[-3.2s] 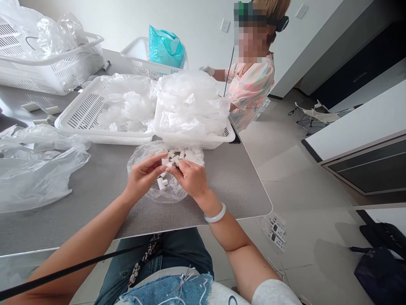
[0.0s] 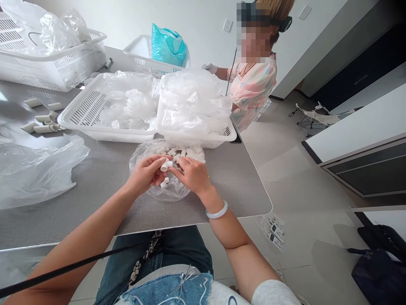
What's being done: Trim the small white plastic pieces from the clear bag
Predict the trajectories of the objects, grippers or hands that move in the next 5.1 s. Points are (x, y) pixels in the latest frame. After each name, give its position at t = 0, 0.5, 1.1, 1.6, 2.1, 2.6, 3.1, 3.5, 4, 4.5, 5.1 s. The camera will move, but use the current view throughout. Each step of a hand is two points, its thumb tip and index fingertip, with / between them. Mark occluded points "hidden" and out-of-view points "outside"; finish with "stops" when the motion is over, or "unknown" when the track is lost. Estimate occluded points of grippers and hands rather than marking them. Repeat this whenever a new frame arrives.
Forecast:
yellow utility knife: (180, 167) (181, 168) (181, 167) (197, 167) (210, 179) stops
left hand: (169, 158)/(173, 159) (169, 159)/(173, 162) (167, 160)/(169, 166) (170, 160)/(169, 152) (169, 163)/(171, 159) (169, 164)/(172, 162) (173, 167)/(173, 166) (172, 167)/(172, 165) (169, 166)/(172, 161) (164, 166)/(167, 159) (170, 167)/(165, 162)
right hand: (165, 169)/(178, 171) (165, 169)/(176, 172) (164, 170)/(175, 172) (184, 157)/(188, 165) (181, 164)/(170, 171) (175, 162)/(168, 162) (185, 156)/(180, 162) (176, 160)/(174, 167) (171, 171)/(161, 169) (187, 168)/(182, 176) (193, 167)/(182, 155)

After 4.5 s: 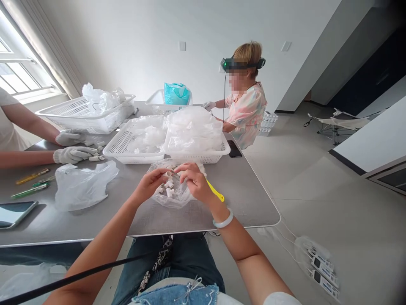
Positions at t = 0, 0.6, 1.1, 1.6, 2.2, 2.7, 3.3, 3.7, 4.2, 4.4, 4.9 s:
white plastic T-shaped fitting: (170, 174) (167, 177) (169, 175) (161, 176) (165, 179) (165, 180) (166, 180) (165, 184) (161, 178) (163, 181) (166, 183)
left hand: (168, 176)/(172, 172) (171, 175)/(169, 173) (168, 172)/(172, 169) (161, 170)/(162, 175) (163, 176)/(169, 175) (163, 175)/(166, 177) (170, 186)/(168, 178) (169, 185)/(173, 183) (165, 179)/(164, 175) (167, 183)/(164, 181) (165, 181)/(168, 181)
right hand: (185, 177)/(181, 183) (186, 173)/(178, 165) (177, 170)/(171, 165) (166, 177)/(163, 171) (178, 173)/(172, 168) (170, 193)/(158, 197) (180, 188)/(176, 191) (172, 195)/(162, 202) (184, 179)/(180, 179) (166, 180)/(169, 183) (170, 179)/(170, 185)

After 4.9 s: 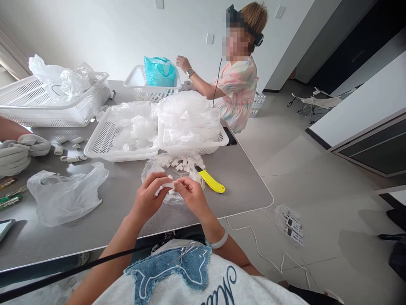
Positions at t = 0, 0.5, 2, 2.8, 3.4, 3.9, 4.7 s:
white plastic T-shaped fitting: (169, 185) (170, 182) (162, 145) (173, 167) (185, 164) (181, 178) (201, 164)
small translucent plastic pouch: hidden hidden hidden (154, 162) (166, 159) (168, 171) (188, 172)
right hand: (174, 181)/(173, 185) (174, 185)/(172, 182) (159, 149)/(155, 148) (168, 171)/(166, 170) (181, 165)/(180, 163) (178, 180)/(176, 180) (195, 168)/(192, 167)

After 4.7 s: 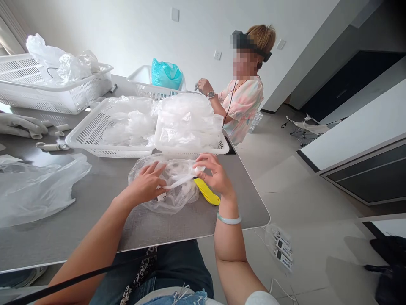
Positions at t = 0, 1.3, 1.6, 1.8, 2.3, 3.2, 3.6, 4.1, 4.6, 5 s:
small translucent plastic pouch: (182, 178) (189, 118) (188, 134) hidden hidden hidden hidden hidden hidden hidden
left hand: (168, 189)/(163, 192) (185, 122)/(190, 124) (180, 137)/(184, 131) (179, 130)/(181, 112) (160, 186)/(162, 185) (167, 179)/(169, 179) (165, 168)/(166, 166) (168, 179)/(171, 177) (162, 164)/(167, 166) (168, 166)/(172, 170)
right hand: (191, 173)/(188, 172) (192, 118)/(188, 115) (186, 135)/(185, 130) (203, 118)/(202, 110) (174, 174)/(168, 175) (184, 176)/(173, 179) (180, 174)/(173, 174) (181, 176)/(173, 178) (182, 179)/(173, 185) (172, 182)/(165, 189)

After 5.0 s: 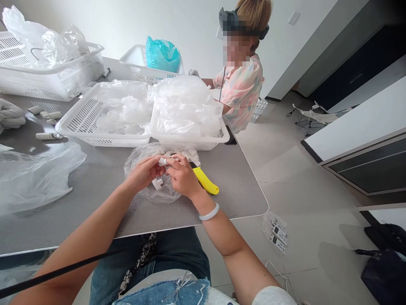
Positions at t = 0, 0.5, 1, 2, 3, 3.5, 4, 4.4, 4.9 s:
white plastic T-shaped fitting: (163, 162) (166, 165) (168, 166) (167, 164) (167, 161) (165, 162) (167, 160) (155, 151) (158, 153)
left hand: (164, 154)/(168, 159) (163, 158)/(161, 169) (164, 159)/(166, 169) (167, 160)/(166, 172) (165, 157)/(170, 158) (167, 164)/(170, 160) (166, 165)/(172, 156) (154, 152)/(161, 146) (157, 151)/(161, 148)
right hand: (170, 171)/(162, 178) (164, 175)/(154, 183) (168, 176)/(157, 180) (157, 188)/(154, 195) (161, 183)/(155, 186) (158, 185)/(152, 191) (167, 172)/(158, 182) (171, 167)/(165, 176) (175, 172)/(167, 180)

